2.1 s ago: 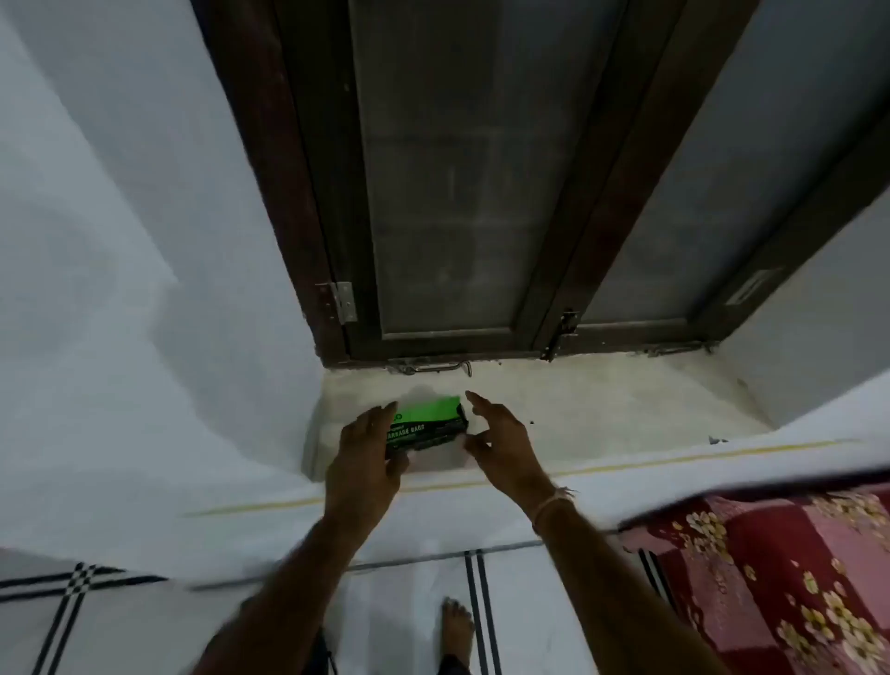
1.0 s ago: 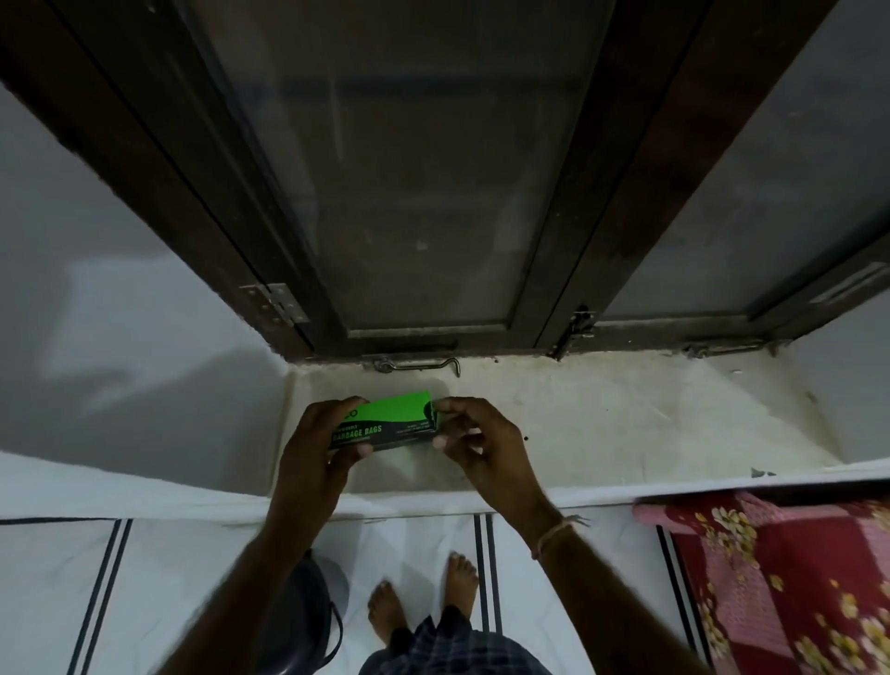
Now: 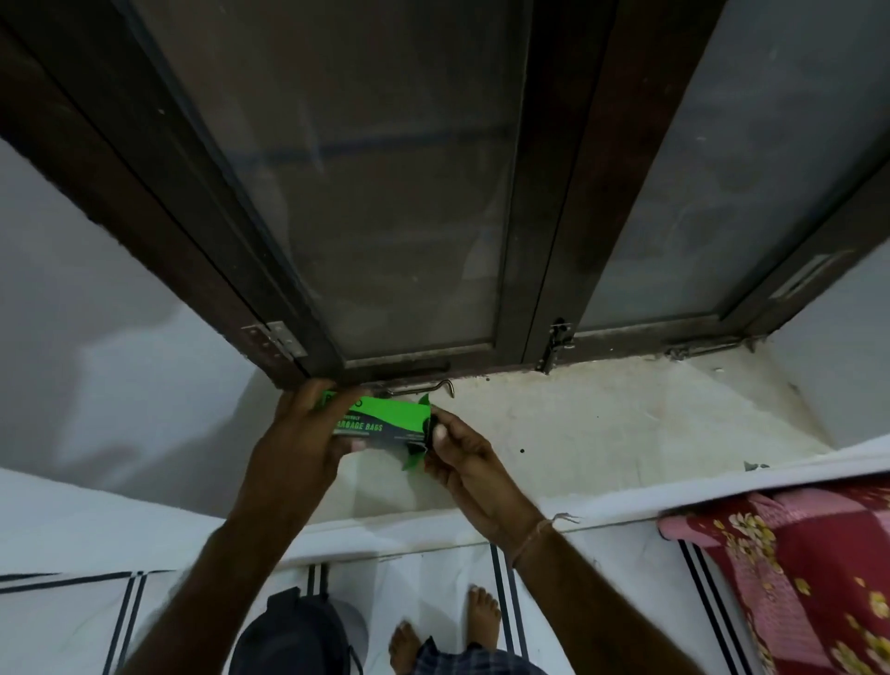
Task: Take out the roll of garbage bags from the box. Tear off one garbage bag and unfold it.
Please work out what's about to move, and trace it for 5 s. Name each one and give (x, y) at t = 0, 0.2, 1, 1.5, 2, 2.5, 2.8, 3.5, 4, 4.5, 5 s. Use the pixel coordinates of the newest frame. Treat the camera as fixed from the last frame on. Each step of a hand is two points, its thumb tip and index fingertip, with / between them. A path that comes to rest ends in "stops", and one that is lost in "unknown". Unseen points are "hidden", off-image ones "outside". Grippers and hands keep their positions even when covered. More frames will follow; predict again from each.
green and black garbage bag box: (375, 419) (364, 428) (354, 445) stops
roll of black garbage bags: (430, 433) (431, 430) (423, 424) (418, 467) (407, 501) (398, 488) (391, 511) (359, 542) (334, 589) (336, 593) (317, 597)
black garbage bag: hidden hidden hidden hidden (450, 473) (449, 462) (440, 487) (412, 522) (391, 577) (402, 580) (377, 586)
left hand: (355, 450)/(362, 399) (351, 443)/(353, 398) (401, 429)/(395, 415) (389, 453)/(413, 432) (411, 447)/(436, 446) (405, 458)/(420, 439) (393, 453)/(407, 439) (360, 478)/(391, 466) (339, 528)/(378, 518) (339, 548)/(377, 536) (318, 539)/(363, 528)
right hand: (435, 433)/(421, 414) (426, 429)/(423, 418) (456, 448)/(464, 437) (430, 433)/(430, 454) (472, 424)/(458, 427) (446, 422)/(440, 437) (433, 429)/(411, 449) (387, 469)/(382, 480) (364, 512)/(362, 539) (426, 521)/(404, 520) (383, 526)/(374, 555)

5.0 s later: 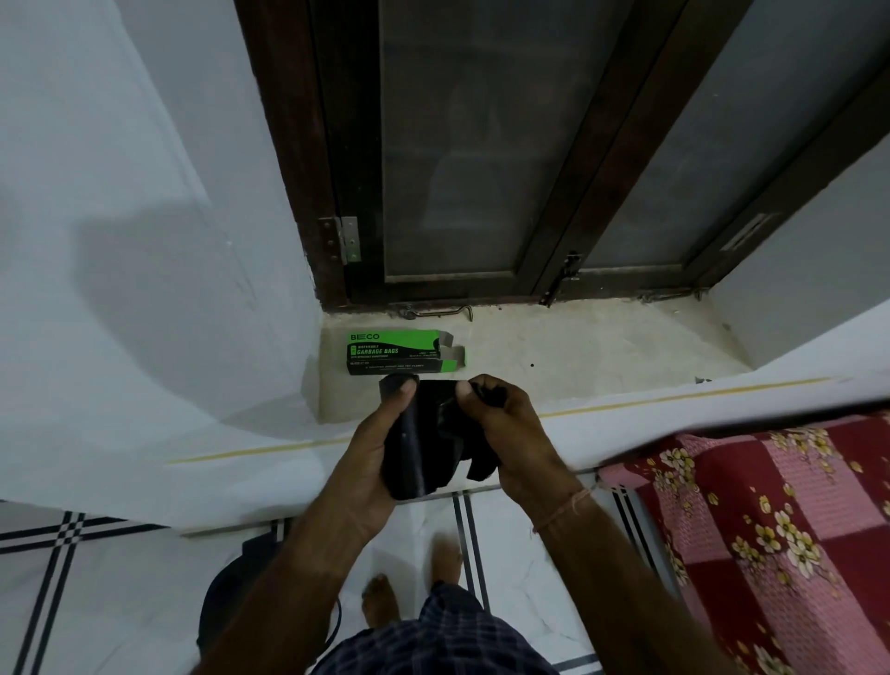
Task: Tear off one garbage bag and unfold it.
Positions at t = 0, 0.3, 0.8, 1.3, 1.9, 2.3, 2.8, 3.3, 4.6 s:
roll of black garbage bags: (405, 438) (403, 438) (396, 438) (406, 430) (450, 419) (469, 420) (496, 418) (474, 403) (485, 349)
black garbage bag: (458, 427) (457, 420) (445, 425) (458, 413) (497, 396) (515, 399) (529, 401) (543, 399) (534, 397)
left hand: (413, 386)/(441, 387) (413, 389)/(436, 392) (396, 382)/(427, 386) (394, 366)/(426, 366) (439, 353)/(467, 358) (453, 358)/(472, 358) (474, 363)/(501, 358) (446, 352)/(468, 353) (402, 383)/(389, 339)
right hand: (458, 385)/(453, 405) (468, 380)/(445, 389) (441, 384)/(436, 395) (461, 366)/(436, 373) (485, 362)/(478, 365) (486, 366)/(479, 372) (499, 368)/(503, 368) (521, 354)/(524, 363) (503, 344)/(494, 341)

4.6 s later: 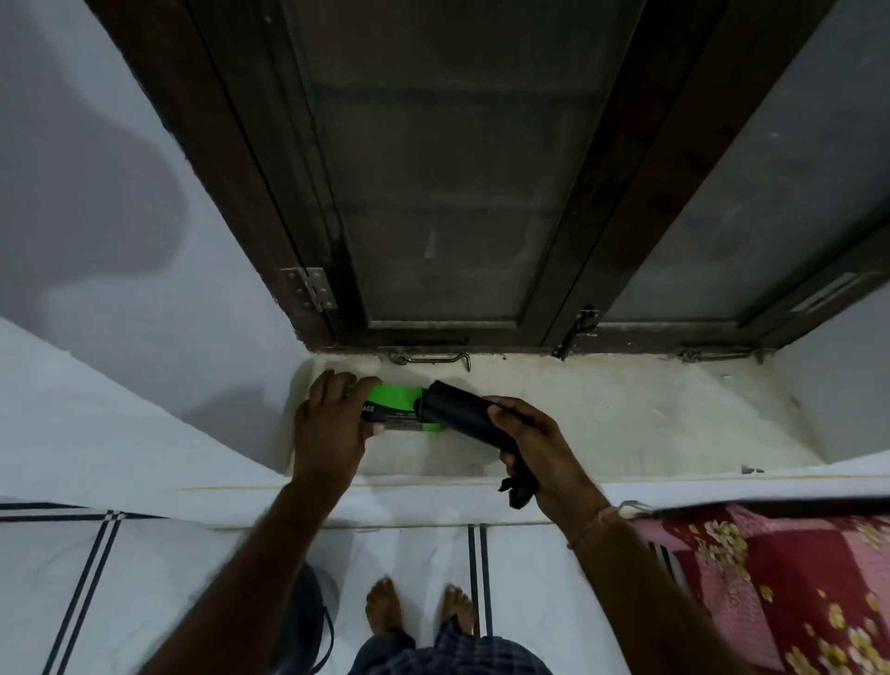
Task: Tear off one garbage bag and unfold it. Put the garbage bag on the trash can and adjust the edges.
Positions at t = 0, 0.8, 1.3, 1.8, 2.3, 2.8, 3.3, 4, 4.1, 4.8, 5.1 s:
green and black garbage bag box: (382, 404) (386, 412) (400, 433) (404, 442) (406, 447) (409, 451) (416, 455) (403, 418) stops
black garbage bag: (520, 480) (533, 481) (508, 458) (502, 461) (511, 460) (506, 455) (498, 469) (465, 437) (466, 439) (323, 628) outside
left hand: (380, 439)/(372, 388) (385, 434)/(378, 391) (406, 461)/(391, 411) (414, 470)/(398, 417) (412, 479)/(397, 425) (411, 479)/(402, 426) (419, 481)/(409, 428) (405, 440)/(392, 396) (404, 443)/(390, 396) (318, 598)/(334, 595) outside
right hand: (491, 412)/(483, 405) (501, 414)/(490, 406) (484, 427)/(483, 403) (463, 454)/(465, 425) (465, 458)/(483, 409) (467, 446)/(467, 434) (465, 447)/(471, 438) (434, 420)/(443, 413) (433, 419)/(444, 414) (325, 539)/(287, 573) outside

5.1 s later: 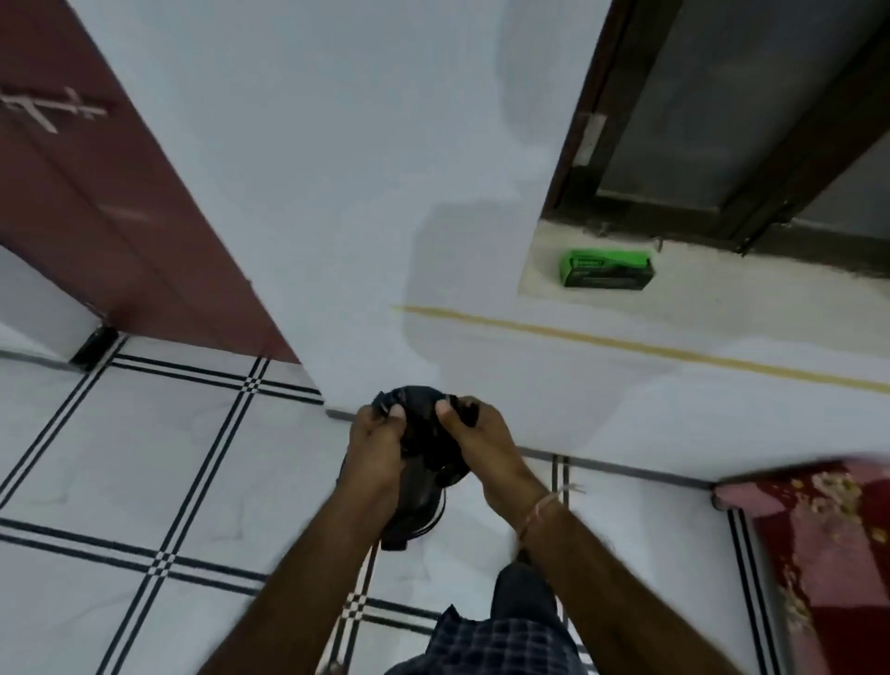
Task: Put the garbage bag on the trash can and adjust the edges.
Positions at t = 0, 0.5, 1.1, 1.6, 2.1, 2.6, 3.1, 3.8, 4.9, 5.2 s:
black garbage bag: (428, 438) (245, 604) (205, 667) (161, 658) (88, 625) (151, 609) (144, 664) (146, 627) (219, 577) (212, 556)
left hand: (398, 407)/(410, 406) (183, 536)/(228, 547) (165, 650)/(200, 604) (134, 611)/(164, 590) (93, 594)/(133, 558) (62, 543)/(131, 535) (143, 612)/(204, 593) (161, 565)/(189, 581) (107, 499)/(123, 523) (91, 520)/(131, 500)
right hand: (434, 396)/(435, 425) (279, 583)/(294, 554) (278, 613)/(264, 648) (189, 580)/(210, 553) (113, 595)/(162, 574) (296, 551)/(253, 564) (211, 550)/(176, 585) (158, 601)/(172, 607) (383, 543)/(357, 567) (342, 543)/(332, 523)

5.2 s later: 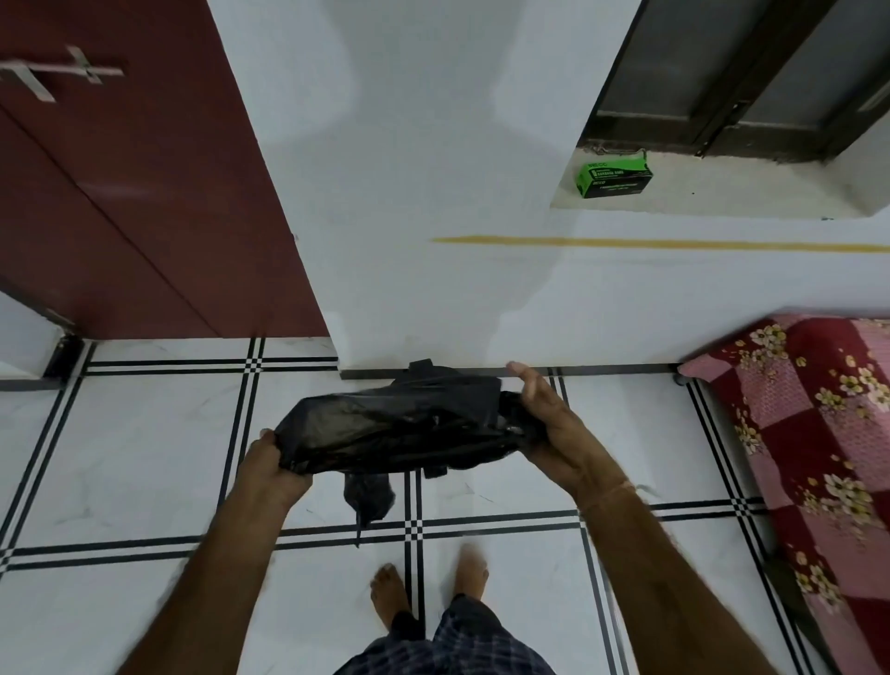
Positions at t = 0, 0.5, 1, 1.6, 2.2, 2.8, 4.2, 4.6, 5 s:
black garbage bag: (407, 427) (394, 424) (396, 416) (410, 422) (412, 424) (407, 431) (435, 424) stops
left hand: (278, 435)/(295, 420) (265, 415)/(281, 408) (263, 393)/(274, 390) (310, 381)/(340, 388) (319, 403)/(345, 412) (322, 402)/(354, 410) (410, 421)/(412, 427) (437, 426)/(439, 431) (402, 400)/(410, 403)
right hand: (524, 379)/(508, 371) (513, 392)/(512, 384) (504, 372)/(512, 401) (487, 363)/(468, 352) (488, 408)/(485, 375) (456, 423)/(471, 376) (465, 430)/(464, 426) (445, 422)/(451, 403) (461, 405)/(463, 391)

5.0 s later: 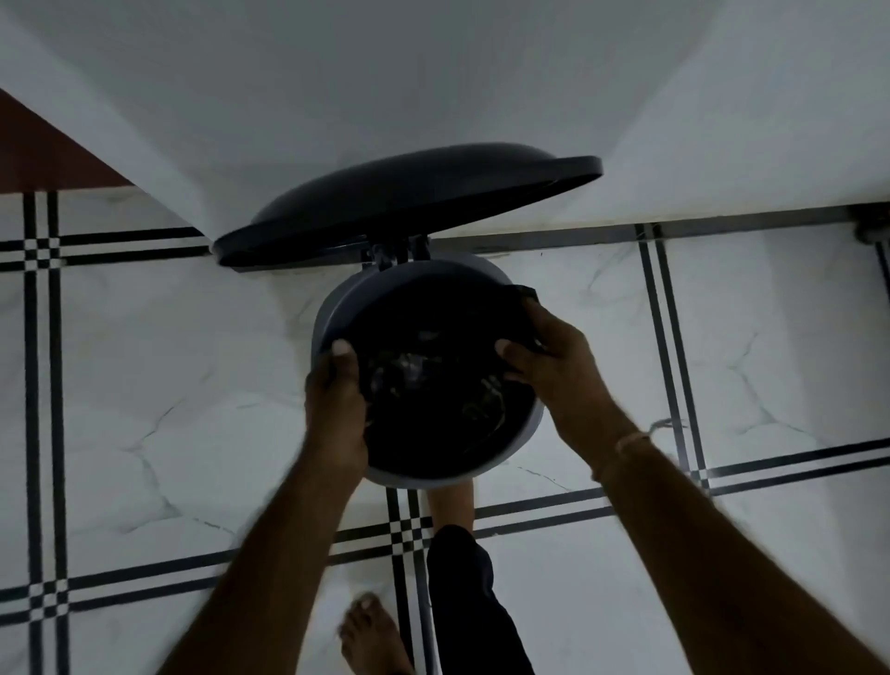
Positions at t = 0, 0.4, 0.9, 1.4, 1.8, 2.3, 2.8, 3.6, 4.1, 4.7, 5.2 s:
black garbage bag: (434, 379) (434, 381) (431, 350) (426, 337) (424, 359) (435, 367) (438, 367) (431, 376) (430, 358) stops
left hand: (340, 339)/(366, 338) (272, 340)/(300, 360) (305, 330)/(311, 294) (313, 346)/(330, 330) (302, 395)/(325, 386) (320, 436)/(339, 439) (326, 455)/(342, 465) (373, 499)/(357, 473) (336, 435)/(368, 444) (296, 375)/(320, 375) (300, 325)/(340, 336)
right hand: (502, 347)/(503, 306) (571, 317)/(556, 311) (567, 289)/(549, 269) (525, 287)/(509, 296) (554, 349)/(539, 346) (565, 384)/(565, 399) (564, 408)/(548, 419) (528, 453)/(507, 457) (545, 391)/(509, 392) (564, 334)/(548, 352) (518, 281)/(506, 312)

